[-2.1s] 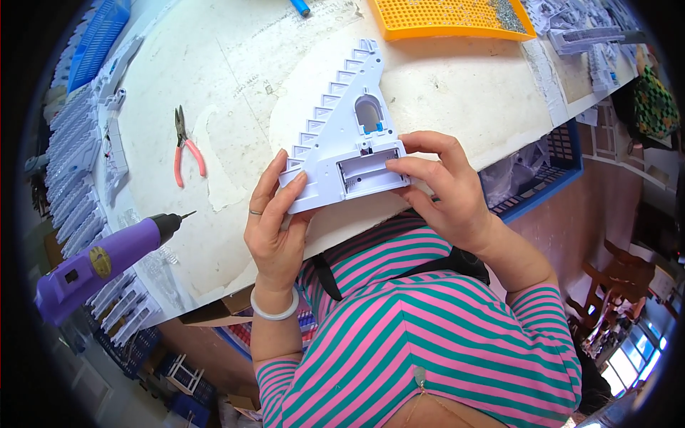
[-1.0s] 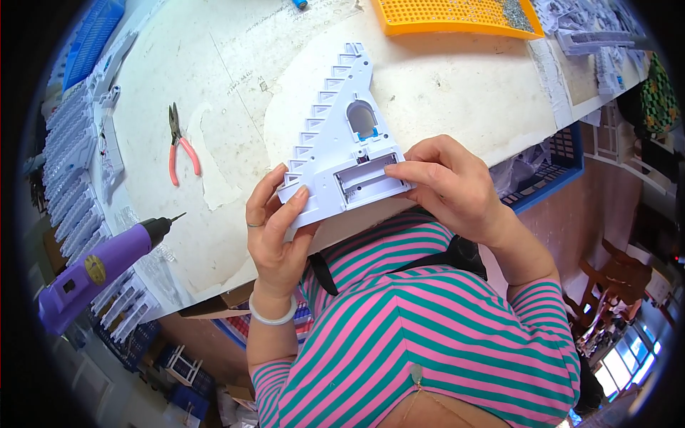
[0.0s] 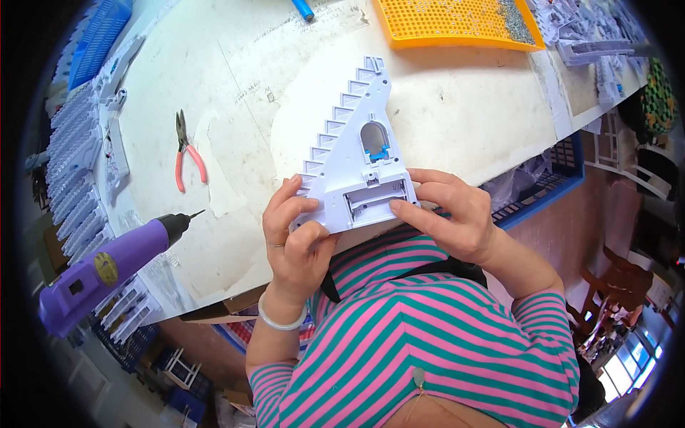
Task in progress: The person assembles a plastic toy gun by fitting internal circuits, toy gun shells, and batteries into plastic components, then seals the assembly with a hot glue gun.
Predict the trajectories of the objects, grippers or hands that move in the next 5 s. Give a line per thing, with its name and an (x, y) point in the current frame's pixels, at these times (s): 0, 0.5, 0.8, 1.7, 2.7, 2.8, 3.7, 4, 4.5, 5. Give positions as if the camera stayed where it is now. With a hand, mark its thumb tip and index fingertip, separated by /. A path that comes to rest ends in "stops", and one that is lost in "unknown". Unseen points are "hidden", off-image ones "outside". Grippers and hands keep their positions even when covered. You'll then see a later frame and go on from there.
white plastic toy staircase housing: (355, 160) (356, 163) (358, 161) (356, 162) (357, 157) (360, 150) (366, 140) (370, 143) (363, 147) (352, 162)
left hand: (335, 226)/(318, 229) (331, 232)/(345, 209) (330, 230)/(344, 206) (336, 222)/(343, 207) (342, 214)/(315, 199) (345, 226)/(295, 232) (375, 190)/(369, 167) (373, 180)/(368, 164) (361, 202)/(369, 182) (325, 218)/(312, 199)
right hand: (417, 216)/(397, 201) (416, 222)/(399, 204) (417, 224)/(399, 203) (422, 223)/(402, 203) (412, 199)/(405, 188) (415, 198)/(408, 186) (405, 197)/(401, 187) (409, 200)/(398, 191) (416, 208)/(402, 196) (412, 216)/(398, 204)

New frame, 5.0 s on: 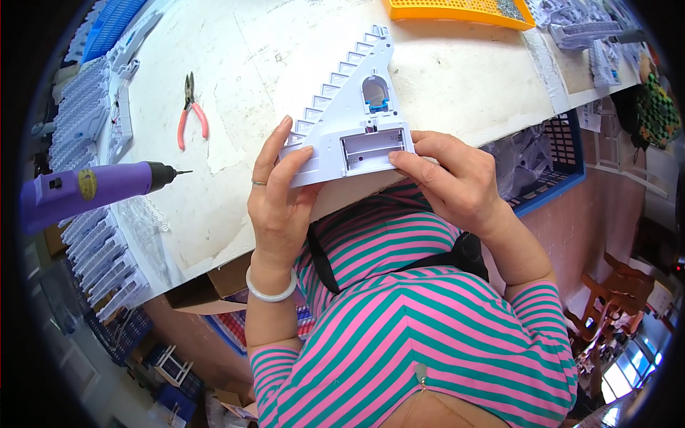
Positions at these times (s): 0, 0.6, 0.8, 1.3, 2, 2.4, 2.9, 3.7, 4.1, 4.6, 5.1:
white plastic toy staircase housing: (352, 116) (353, 111) (352, 111) (350, 112) (351, 109) (351, 113) (341, 135) (330, 144) (309, 132) (283, 184) (295, 201)
left hand: (323, 179)/(310, 148) (312, 176)/(316, 143) (311, 176)/(314, 142) (314, 176)/(312, 141) (320, 170)/(305, 136) (340, 155)/(312, 108) (340, 174)/(318, 125) (331, 206)/(307, 135) (329, 185)/(315, 133) (292, 209)/(271, 150) (305, 222)/(292, 174)
right hand: (411, 174)/(397, 154) (416, 168)/(398, 149) (416, 164)/(398, 142) (422, 162)/(401, 143) (411, 162)/(401, 142) (404, 168)/(402, 148) (404, 184)/(405, 167) (357, 163)/(343, 113) (333, 159)/(322, 102) (363, 224)/(367, 139) (378, 219)/(382, 159)

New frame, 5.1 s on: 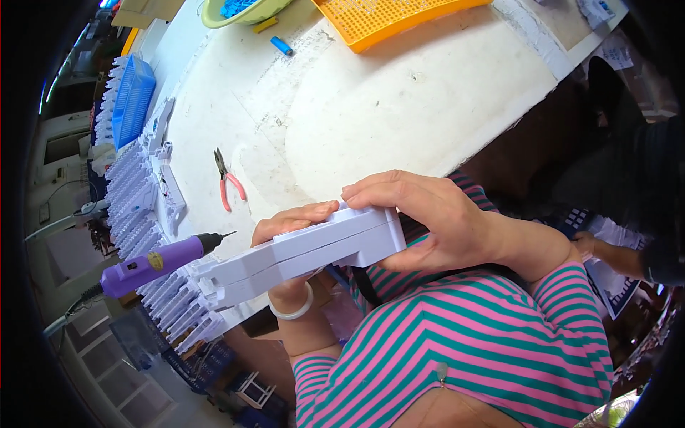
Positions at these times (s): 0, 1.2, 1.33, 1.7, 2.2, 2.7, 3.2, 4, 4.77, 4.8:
white plastic toy staircase housing: (305, 249) (329, 186) (325, 190) (317, 189) (329, 165) (334, 155) stops
left hand: (318, 262)/(303, 227) (321, 178)/(339, 166) (304, 176)/(330, 168) (292, 171)/(318, 157) (346, 205)/(324, 163) (345, 194)/(323, 159) (341, 188)/(309, 157) (347, 190)/(317, 156) stops
right hand: (379, 249)/(359, 205) (327, 153)/(362, 173) (317, 156)/(359, 178) (292, 145)/(337, 166) (323, 148)/(369, 150) (394, 154)/(385, 151) (384, 159)/(383, 152) (388, 156)/(390, 144) (403, 176)/(390, 167) (403, 175)/(389, 166)

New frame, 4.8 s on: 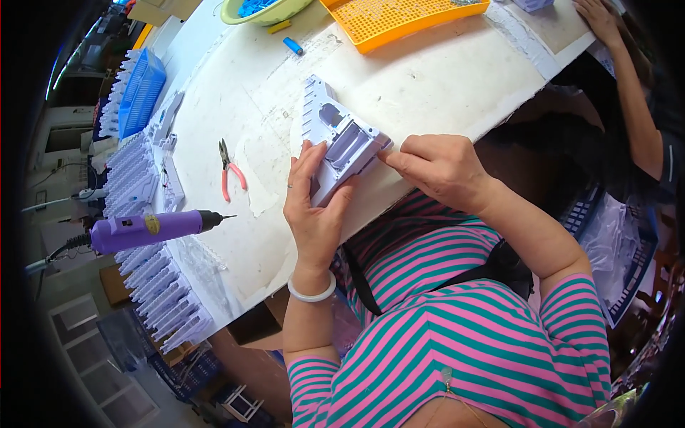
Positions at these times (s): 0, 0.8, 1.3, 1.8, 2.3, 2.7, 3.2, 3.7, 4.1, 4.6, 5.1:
left hand: (348, 183)/(322, 148) (349, 181)/(322, 145) (349, 183)/(322, 147) (345, 187)/(329, 149) (353, 195)/(356, 170) (352, 195)/(351, 165) (350, 194)/(348, 165) (329, 203)/(318, 189) (348, 214)/(329, 190) (349, 213)/(328, 188) (351, 201)/(318, 167)
right hand: (400, 166)/(387, 156) (394, 166)/(386, 157) (394, 172)/(389, 159) (410, 153)/(407, 137) (402, 159)/(384, 143) (408, 152)/(386, 139) (410, 155)/(391, 142) (412, 157)/(389, 144) (413, 154)/(389, 140) (410, 157)/(390, 141) (391, 175)/(383, 123)

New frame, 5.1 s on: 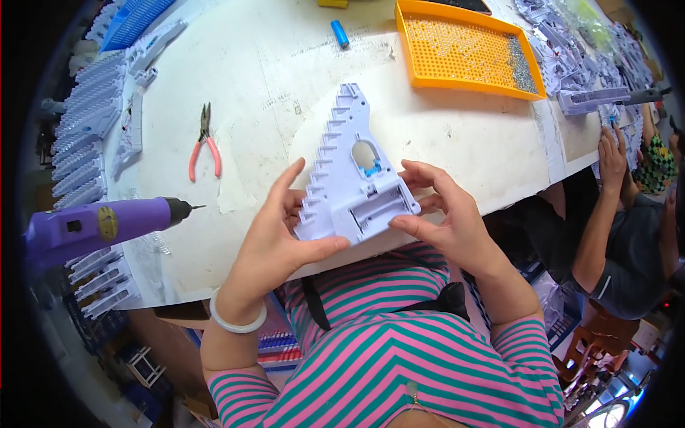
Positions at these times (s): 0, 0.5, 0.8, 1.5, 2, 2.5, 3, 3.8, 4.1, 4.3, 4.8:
white plastic toy staircase housing: (351, 180) (372, 194) (376, 186) (336, 167) (330, 167) (331, 162) (332, 162) (336, 172) (334, 171) (321, 159) (308, 156)
blue battery: (340, 34) (340, 34) (340, 34) (334, 30) (377, 173) (342, 193) (340, 193) (360, 194) (360, 192) (347, 175) (339, 164)
yellow battery: (332, 3) (332, 3) (332, 3) (332, 3) (332, 3) (332, 3) (332, 3) (332, 3) (332, 13) (337, 48) (345, 94)
left hand: (345, 238)/(313, 181) (357, 257)/(348, 203) (367, 227)/(358, 193) (329, 175)/(332, 167) (329, 175)/(330, 164) (332, 171)/(335, 164) (335, 173)/(337, 165) (333, 184)/(333, 169) (333, 183)/(330, 167) (320, 173)/(320, 157) (311, 166)/(310, 147)
right hand: (393, 224)/(402, 165) (390, 204)/(375, 167) (384, 170)/(369, 147) (333, 35)/(351, 32) (399, 176)/(393, 154) (371, 229)/(351, 211) (348, 212)/(352, 200) (345, 24)/(342, 15) (346, 14)/(344, 11) (365, 28)/(363, 20) (389, 108)/(375, 97)

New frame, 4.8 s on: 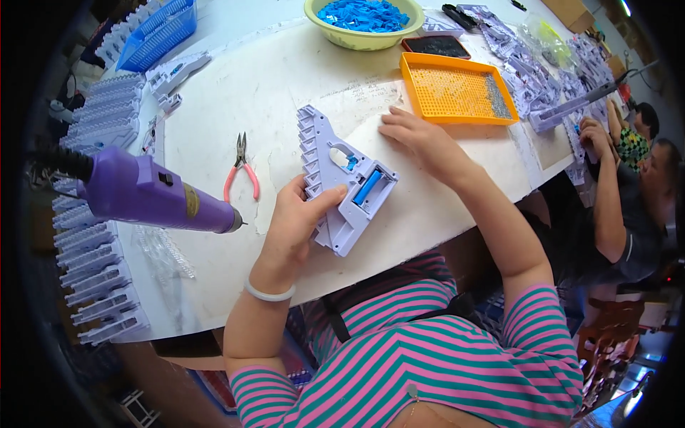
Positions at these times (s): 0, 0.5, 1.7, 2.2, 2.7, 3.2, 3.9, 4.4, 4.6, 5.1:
white plastic toy staircase housing: (338, 182) (338, 179) (340, 180) (341, 181) (340, 181) (346, 183) (343, 183) (402, 260) (407, 262) (409, 261)
yellow battery: (373, 130) (395, 188) (399, 181) (385, 187) (376, 195) (382, 196) (382, 201) hidden hidden hidden
left hand: (345, 189)/(336, 176) (344, 188)/(335, 174) (346, 188)/(336, 176) (348, 188)/(337, 175) (348, 189)/(338, 175) (352, 190)/(343, 174) (352, 192)/(342, 173) (378, 259)/(387, 251) (384, 260)/(391, 253) (397, 258)/(410, 244)
right hand: (397, 144)/(385, 135) (408, 194)/(410, 179) (407, 190)/(397, 171) (389, 190)/(392, 172) (384, 200)/(388, 182) (378, 209)/(405, 176) (392, 196)/(400, 163) (423, 232)/(408, 200) (428, 234)/(417, 212) (428, 244)/(422, 212)

